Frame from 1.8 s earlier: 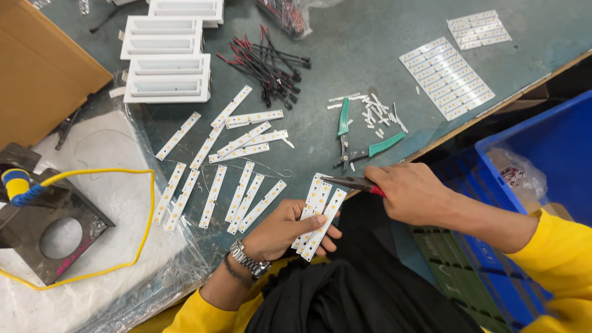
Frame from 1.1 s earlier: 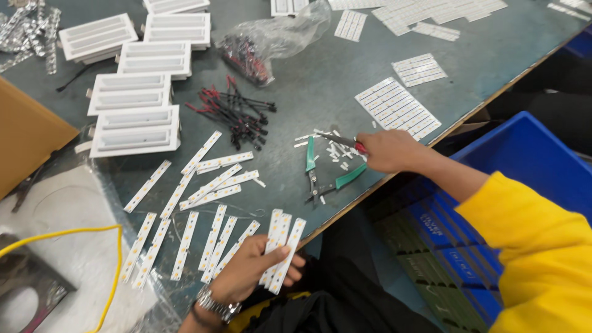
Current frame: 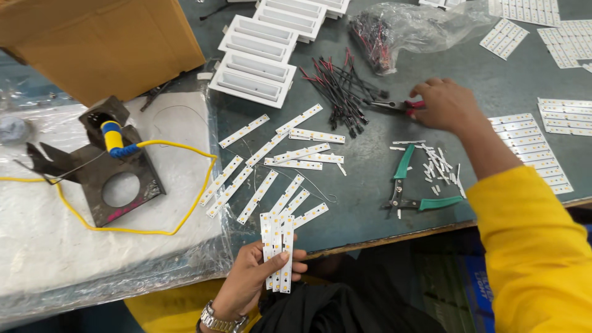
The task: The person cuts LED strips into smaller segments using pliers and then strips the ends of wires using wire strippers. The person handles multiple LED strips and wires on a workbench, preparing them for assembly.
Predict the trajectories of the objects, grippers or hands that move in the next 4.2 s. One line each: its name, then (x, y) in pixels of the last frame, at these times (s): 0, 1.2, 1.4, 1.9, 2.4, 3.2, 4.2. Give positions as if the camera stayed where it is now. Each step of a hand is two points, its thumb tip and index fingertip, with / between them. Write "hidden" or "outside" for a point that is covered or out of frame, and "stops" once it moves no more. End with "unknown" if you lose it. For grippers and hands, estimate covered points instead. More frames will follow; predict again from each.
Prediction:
bunch of white LED strips: (278, 252) (251, 251) (247, 255) (250, 255) (249, 258) (257, 261) (327, 193)
white LED strip: (302, 153) (286, 156) (290, 154) (301, 122) (310, 122) stops
white LED strip: (320, 158) (320, 158) (320, 158) (320, 158) (320, 158) (319, 145) (326, 147)
left hand: (285, 253)/(294, 243) (256, 251)/(266, 241) (251, 254)/(261, 244) (254, 255)/(265, 246) (254, 258)/(265, 252) (262, 263)/(272, 250) (343, 190)/(341, 193)
right hand: (410, 117)/(412, 99) (308, 160)/(289, 140) (309, 156)/(282, 137) (314, 131)/(294, 99) (323, 157)/(311, 141) (346, 169)/(331, 149) (485, 168)/(495, 148)

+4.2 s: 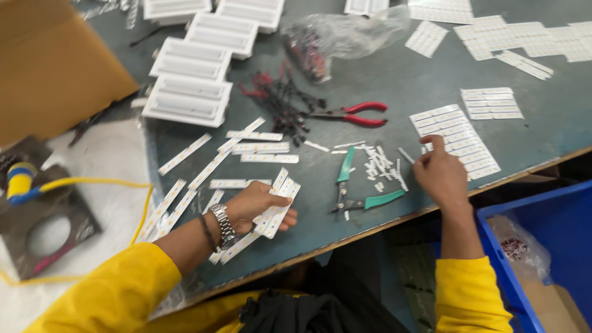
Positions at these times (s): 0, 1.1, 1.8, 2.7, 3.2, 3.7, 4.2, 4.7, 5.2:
bunch of white LED strips: (277, 203) (293, 198) (303, 210) (299, 213) stops
green-handled wire stripper: (353, 191) (353, 198) (367, 197) (165, 236) (161, 243) (159, 242) (153, 247) (197, 232) (237, 241)
pile of small white offcuts: (380, 165) (380, 165) (380, 165) (365, 166) (369, 166) (363, 154) (355, 159) (376, 163) (371, 159)
left hand: (289, 200)/(289, 202) (301, 198)/(296, 181) (305, 210)/(292, 179) (153, 252)/(168, 235) (151, 255)/(166, 238) (149, 254)/(161, 236) (143, 261)/(155, 243) (186, 242)/(199, 219) (234, 244)/(250, 226)
right hand: (418, 161)/(425, 141) (393, 211)/(371, 198) (405, 215)/(392, 204) (377, 169)/(370, 156) (375, 192)/(389, 150) (337, 183)/(352, 144) (350, 169)/(347, 157) (354, 185)/(367, 149) (366, 154)/(366, 150)

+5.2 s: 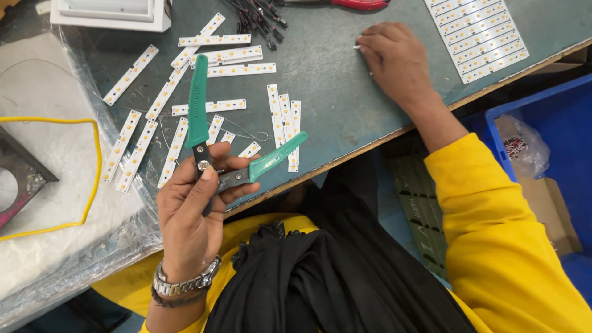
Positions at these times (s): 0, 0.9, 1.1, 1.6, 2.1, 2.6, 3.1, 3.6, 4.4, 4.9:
red-handled pliers: (344, 3) outside outside outside outside (406, 86) (359, 185) (291, 167) hidden hidden
green-handled wire stripper: (215, 165) (305, 110) (305, 163) (191, 223) (201, 216) (354, 243) (272, 192) (270, 196) (260, 191) (282, 188)
pile of small white offcuts: (368, 54) (369, 25) outside outside outside stops
left hand: (209, 168)/(226, 146) (304, 90)/(309, 84) (296, 150)/(305, 143) (166, 228)/(169, 213) (194, 229)/(184, 198) (358, 231)/(365, 229) (255, 171)/(268, 173) (263, 183)/(261, 175) (246, 168)/(246, 161) (274, 237)/(277, 219)
right hand: (363, 47)/(362, 41) (369, 26)/(362, 13) outside outside (342, 2)/outside (413, 115)/(394, 81) (358, 197)/(349, 184) (256, 157)/(257, 147) (263, 211)/(246, 175) (273, 195)/(271, 173)

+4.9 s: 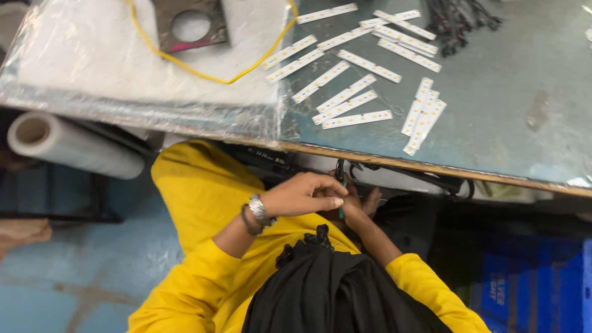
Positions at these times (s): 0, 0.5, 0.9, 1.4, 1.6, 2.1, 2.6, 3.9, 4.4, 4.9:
bundle of red and black connector wires: (457, 22) (457, 22) (485, 25) (449, 27) (450, 31) (452, 40) (488, 70) (488, 90) stops
right hand: (331, 184)/(338, 168) (324, 193)/(327, 168) (328, 191)/(328, 167) (331, 193)/(323, 167) (330, 191)/(325, 169) (330, 190)/(328, 171) (332, 188)/(334, 168) (332, 198)/(329, 170) stops

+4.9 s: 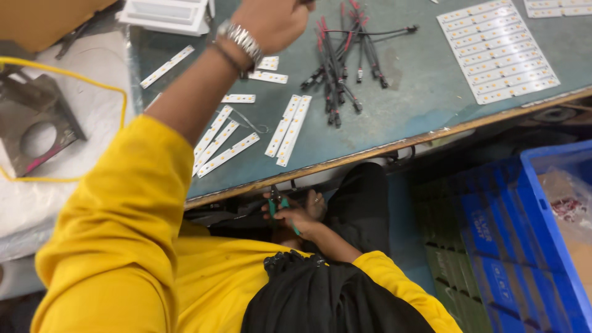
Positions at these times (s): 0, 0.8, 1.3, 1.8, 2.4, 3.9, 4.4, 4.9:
green-handled wire stripper: (278, 203) (326, 217) (316, 228) (307, 241) (304, 240) (298, 247) stops
single red and black connector wire: (305, 4) (273, 210) (275, 213) (281, 217) (280, 221) (269, 227) stops
left hand: (309, 10)/(313, 9) (264, 216)/(272, 208) (267, 219)/(276, 219) (269, 219)/(282, 216) (275, 228)/(282, 223) (259, 233)/(273, 230) (260, 228)/(271, 229) (264, 223)/(271, 227)
right hand: (273, 214)/(262, 192) (329, 243)/(312, 210) (316, 255)/(302, 215) (306, 275)/(294, 229) (301, 274)/(290, 227) (298, 280)/(281, 236) (298, 280)/(284, 232) (301, 279)/(292, 226)

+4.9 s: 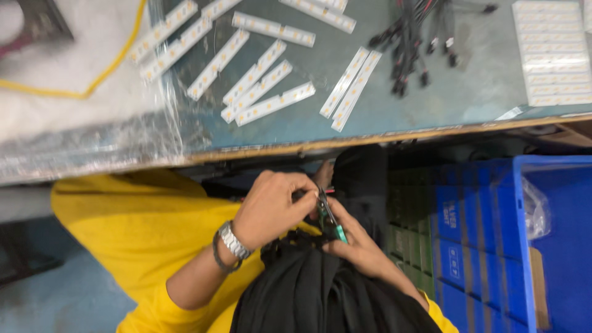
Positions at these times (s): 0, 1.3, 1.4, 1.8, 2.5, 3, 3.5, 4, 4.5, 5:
green-handled wire stripper: (329, 217) (378, 165) (378, 165) (378, 155) (384, 154) (387, 150) (395, 149) (400, 144) (395, 146) (352, 186)
single red and black connector wire: (318, 192) (377, 118) (376, 119) (375, 105) (380, 102) (378, 102) (378, 103) (363, 93) (357, 84) (318, 143)
left hand: (316, 192)/(316, 196) (378, 115)/(371, 118) (375, 114)/(370, 118) (377, 104)/(372, 109) (381, 101)/(376, 107) (380, 102)/(374, 105) (377, 100)/(375, 109) (355, 93)/(381, 84) (352, 92)/(371, 62) (311, 154)/(320, 129)
right hand: (328, 250)/(318, 196) (368, 197)/(356, 140) (371, 196)/(359, 136) (372, 185)/(356, 130) (385, 186)/(360, 131) (390, 181)/(361, 130) (400, 180)/(365, 122) (410, 180)/(368, 123) (407, 182)/(365, 129) (360, 221)/(323, 163)

